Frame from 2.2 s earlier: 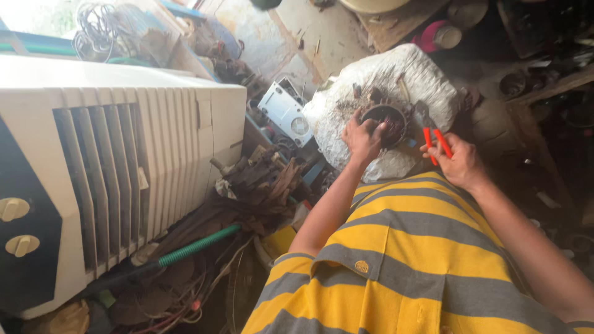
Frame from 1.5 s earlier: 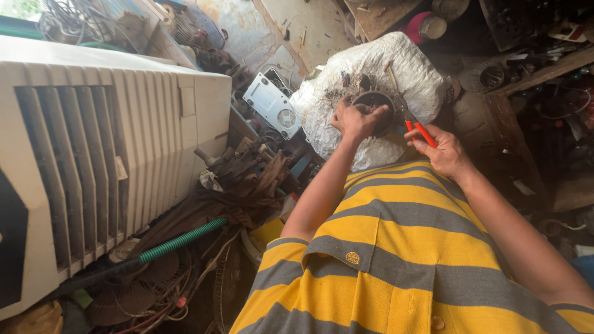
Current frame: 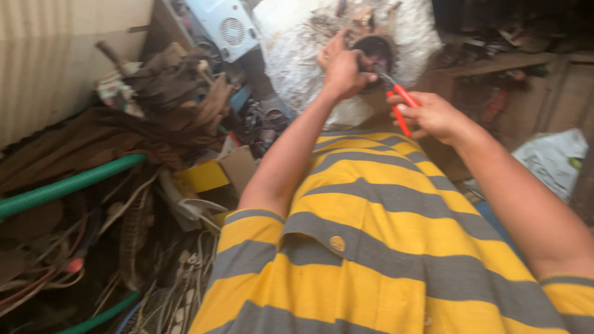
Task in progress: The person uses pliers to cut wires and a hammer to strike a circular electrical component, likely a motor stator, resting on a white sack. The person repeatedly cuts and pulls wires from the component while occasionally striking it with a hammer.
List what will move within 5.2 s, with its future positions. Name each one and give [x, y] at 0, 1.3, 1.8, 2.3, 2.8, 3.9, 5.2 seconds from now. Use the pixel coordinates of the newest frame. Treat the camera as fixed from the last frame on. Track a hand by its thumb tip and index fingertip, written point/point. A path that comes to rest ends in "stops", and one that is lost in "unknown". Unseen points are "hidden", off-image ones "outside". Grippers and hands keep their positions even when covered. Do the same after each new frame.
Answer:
red-handled cutting pliers: [394, 91] [379, 84] [374, 89] [373, 90] [378, 89] [379, 85] [378, 78]
left hand: [375, 79]/[367, 69] [364, 79]/[356, 67] [352, 91]/[348, 76] [348, 92]/[345, 75] [351, 90]/[345, 76] [353, 91]/[345, 79] [354, 63]/[351, 53]
right hand: [399, 108]/[389, 101] [383, 94]/[377, 96] [378, 95]/[374, 115] [376, 104]/[381, 101] [381, 96]/[375, 108] [385, 91]/[384, 107] [378, 96]/[374, 96]

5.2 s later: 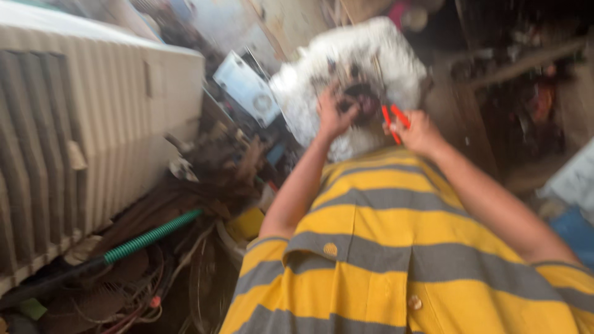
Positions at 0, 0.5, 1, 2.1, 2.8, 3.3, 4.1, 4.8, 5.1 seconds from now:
red-handled cutting pliers: [389, 109] [383, 122] [384, 118] [400, 68] [395, 115] [395, 113] [395, 113] [394, 115] [387, 114]
left hand: [360, 103]/[355, 96] [361, 108]/[341, 72] [363, 108]/[358, 103] [368, 107]/[358, 105] [366, 108]/[355, 103] [375, 106]/[361, 100] [373, 111]/[366, 104] [373, 116]/[364, 109] [371, 117]/[362, 108]
right hand: [393, 125]/[390, 126] [391, 139]/[384, 137] [388, 128]/[387, 134] [375, 93]/[397, 86] [398, 135]/[394, 132] [410, 136]/[395, 126] [414, 131]/[397, 126] [414, 134]/[396, 127] [407, 134]/[392, 126]

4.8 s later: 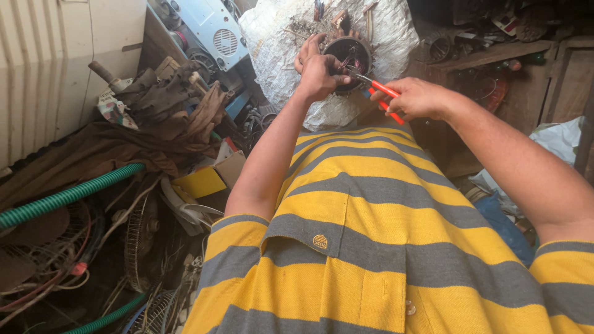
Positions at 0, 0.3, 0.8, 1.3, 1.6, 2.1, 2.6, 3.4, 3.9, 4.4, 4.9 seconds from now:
red-handled cutting pliers: [373, 86] [366, 84] [364, 85] [361, 85] [362, 85] [365, 84] [362, 84] [365, 43] [363, 24] [384, 75] [387, 78]
left hand: [351, 83]/[343, 73] [349, 84]/[340, 71] [346, 87]/[336, 76] [342, 87]/[332, 75] [341, 87]/[329, 76] [345, 85]/[333, 74] [345, 82]/[334, 63] [342, 80]/[338, 68] [346, 76]/[336, 67] [341, 70]/[334, 69] [352, 65]/[340, 65]
right hand: [389, 111]/[372, 100] [382, 110]/[368, 98] [360, 97]/[369, 104] [360, 90]/[366, 112] [356, 88]/[370, 106] [359, 93]/[368, 112] [353, 88]/[360, 113] [347, 71]/[361, 49] [338, 49]/[363, 25] [379, 95]/[384, 100] [381, 99]/[382, 100]

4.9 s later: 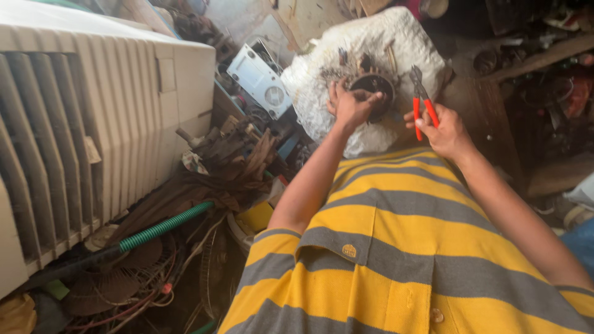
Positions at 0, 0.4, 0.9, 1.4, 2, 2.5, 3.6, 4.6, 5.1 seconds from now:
red-handled cutting pliers: [422, 100] [410, 107] [399, 113] [403, 105] [403, 108] [403, 107] [402, 108] [406, 87] [394, 86]
left hand: [384, 95]/[374, 97] [381, 106]/[371, 100] [379, 110]/[367, 102] [385, 109]/[372, 103] [384, 112]/[372, 105] [384, 113]/[372, 104] [386, 110]/[371, 92] [382, 104]/[373, 98] [374, 95]/[371, 90]
right hand: [420, 121]/[420, 122] [412, 132]/[401, 117] [403, 126]/[396, 126] [408, 116]/[412, 114] [404, 116]/[405, 122] [402, 115]/[403, 122] [400, 116]/[404, 124] [399, 106]/[410, 101] [396, 100]/[397, 93]

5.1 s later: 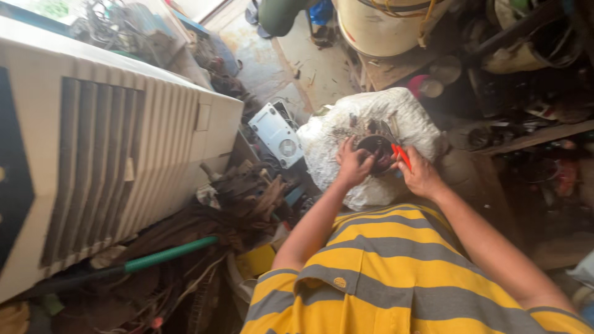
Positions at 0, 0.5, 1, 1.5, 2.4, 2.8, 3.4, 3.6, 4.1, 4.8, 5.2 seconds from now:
red-handled cutting pliers: [397, 149] [397, 182] [400, 177] [404, 169] [364, 139] [387, 134] [434, 159] [422, 163] [411, 165] [392, 153] [416, 156]
left hand: [379, 156]/[377, 151] [378, 172]/[373, 162] [379, 170]/[373, 163] [379, 171]/[372, 166] [373, 158]/[367, 141] [383, 166]/[366, 142] [375, 150]/[364, 143] [376, 158]/[368, 150] [374, 150]/[369, 145] [379, 154]/[373, 152] [385, 159]/[372, 154]
right hand: [399, 162]/[400, 156] [402, 196]/[397, 192] [403, 188]/[400, 187] [402, 182]/[410, 184] [370, 152]/[375, 137] [376, 148]/[388, 135] [422, 175]/[429, 175] [419, 179]/[420, 179] [401, 180]/[408, 172] [381, 174]/[395, 163] [404, 174]/[414, 171]

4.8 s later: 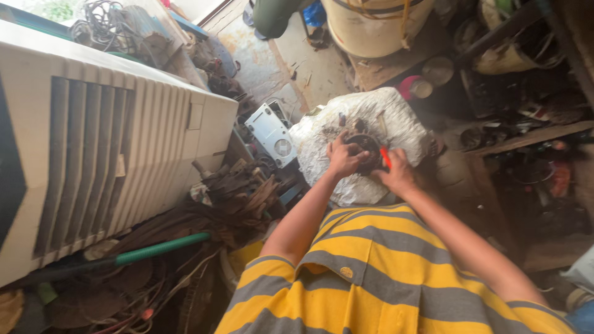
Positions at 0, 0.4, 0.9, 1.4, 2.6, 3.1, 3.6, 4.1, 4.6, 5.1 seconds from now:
red-handled cutting pliers: [383, 152] [406, 155] [405, 157] [391, 173] [387, 172] [387, 173] [384, 172] [390, 168] [385, 170] [383, 170]
left hand: [370, 153]/[365, 151] [376, 158]/[364, 153] [369, 144]/[361, 143] [365, 165]/[360, 154] [359, 169]/[362, 157] [357, 170]/[360, 160] [358, 160]/[359, 157] stops
right hand: [372, 172]/[386, 161] [394, 173]/[404, 170] [401, 173]/[404, 171] [392, 186]/[388, 178] [385, 179]/[391, 186] [386, 180]/[387, 187] [384, 180]/[389, 187] [394, 178]/[394, 172] [385, 173]/[385, 183] [383, 172]/[385, 183]

